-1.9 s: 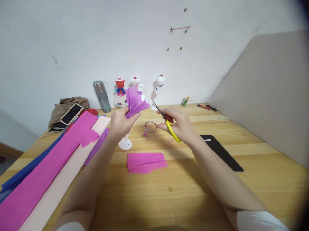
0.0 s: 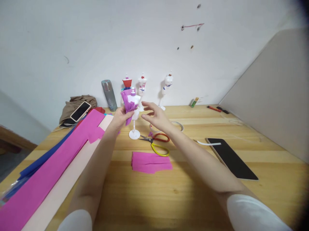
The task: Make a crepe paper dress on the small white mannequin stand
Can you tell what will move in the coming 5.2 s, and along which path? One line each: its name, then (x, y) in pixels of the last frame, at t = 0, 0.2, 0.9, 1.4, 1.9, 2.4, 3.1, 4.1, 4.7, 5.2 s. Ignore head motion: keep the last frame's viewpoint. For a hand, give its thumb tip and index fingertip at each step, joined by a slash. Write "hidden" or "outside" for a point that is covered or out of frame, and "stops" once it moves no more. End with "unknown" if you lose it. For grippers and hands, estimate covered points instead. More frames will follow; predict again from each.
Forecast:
left hand: (135, 112)/(134, 106) (134, 109)/(132, 102) (130, 107)/(129, 107) (129, 104)/(127, 113) (129, 103)/(130, 111) (131, 103)/(132, 107) (133, 104)/(135, 108) (132, 110)/(132, 107) (133, 112)/(134, 105) (132, 112)/(132, 108)
right hand: (141, 116)/(139, 103) (134, 112)/(131, 101) (134, 112)/(132, 106) (133, 113)/(132, 106) (133, 113)/(132, 107) (132, 114)/(131, 107) (134, 113)/(133, 108) (135, 113)/(134, 110) (132, 112)/(133, 114) (138, 109)/(139, 112)

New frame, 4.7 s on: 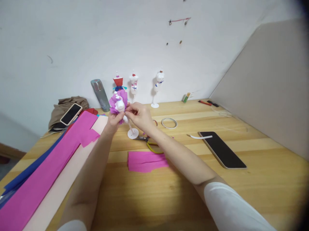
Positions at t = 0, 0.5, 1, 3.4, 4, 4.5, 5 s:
small white mannequin stand with purple crepe paper dress: (123, 113) (124, 113) (125, 112) (128, 111) (129, 111) (130, 111) (132, 111)
right hand: (124, 112)/(125, 114) (130, 109)/(131, 111) (129, 109)/(131, 112) (132, 111)/(133, 112) (131, 110)/(133, 110) (132, 108)/(135, 110) (133, 105)/(135, 104)

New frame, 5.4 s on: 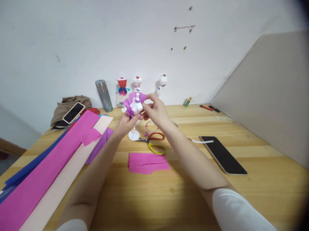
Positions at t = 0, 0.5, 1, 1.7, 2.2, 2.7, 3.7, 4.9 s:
small white mannequin stand with purple crepe paper dress: (136, 112) (137, 112) (137, 112) (138, 112) (135, 110) (136, 111) (144, 113) (142, 114)
left hand: (139, 115)/(139, 113) (140, 115)/(141, 115) (140, 114)/(141, 114) (141, 114)/(140, 115) (138, 109)/(139, 108) (138, 109)/(140, 105) unknown
right hand: (138, 103)/(141, 101) (139, 110)/(141, 110) (140, 112)/(143, 109) (140, 112)/(139, 112) (137, 120)/(133, 111) (136, 120)/(134, 109) (144, 115)/(144, 111) (142, 119)/(142, 114)

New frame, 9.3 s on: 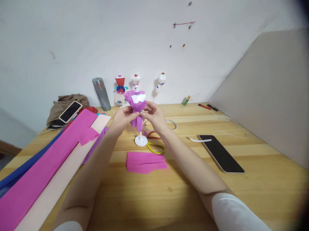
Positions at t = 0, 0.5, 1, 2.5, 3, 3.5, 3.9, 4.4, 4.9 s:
small white mannequin stand with purple crepe paper dress: (139, 112) (138, 112) (138, 113) (137, 116) (131, 113) (126, 111) stops
left hand: (143, 114)/(140, 110) (143, 113)/(139, 109) (143, 112)/(138, 113) (141, 120)/(138, 118) (133, 114)/(131, 113) (127, 109)/(128, 105) (127, 111)/(127, 106) (130, 111)/(129, 106) (132, 109)/(129, 108)
right hand: (137, 113)/(139, 102) (138, 111)/(138, 108) (137, 111)/(137, 109) (151, 106)/(148, 107) (141, 114)/(135, 107) (134, 122)/(129, 108) (134, 122)/(129, 109) (134, 122)/(130, 110) (142, 129)/(141, 130)

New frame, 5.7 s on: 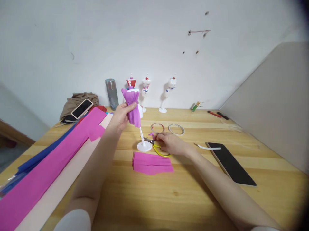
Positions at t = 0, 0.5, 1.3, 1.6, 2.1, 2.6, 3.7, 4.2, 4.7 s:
small white mannequin stand with purple crepe paper dress: (135, 112) (136, 115) (151, 121) (151, 121) stops
scissors with red and yellow handles: (156, 144) (166, 142) (184, 126) (184, 127) (183, 126) (182, 128) stops
left hand: (139, 103)/(138, 105) (138, 102)/(140, 106) (158, 119)/(155, 118) (159, 123)/(156, 121) (158, 123)/(155, 122) (159, 126)/(157, 123) stops
right hand: (163, 146)/(156, 141) (168, 147)/(163, 140) (173, 136)/(170, 114) (173, 137)/(169, 115) (172, 136)/(169, 116) (172, 139)/(168, 118) (171, 138)/(167, 120) (172, 136)/(167, 120) (172, 135)/(168, 122)

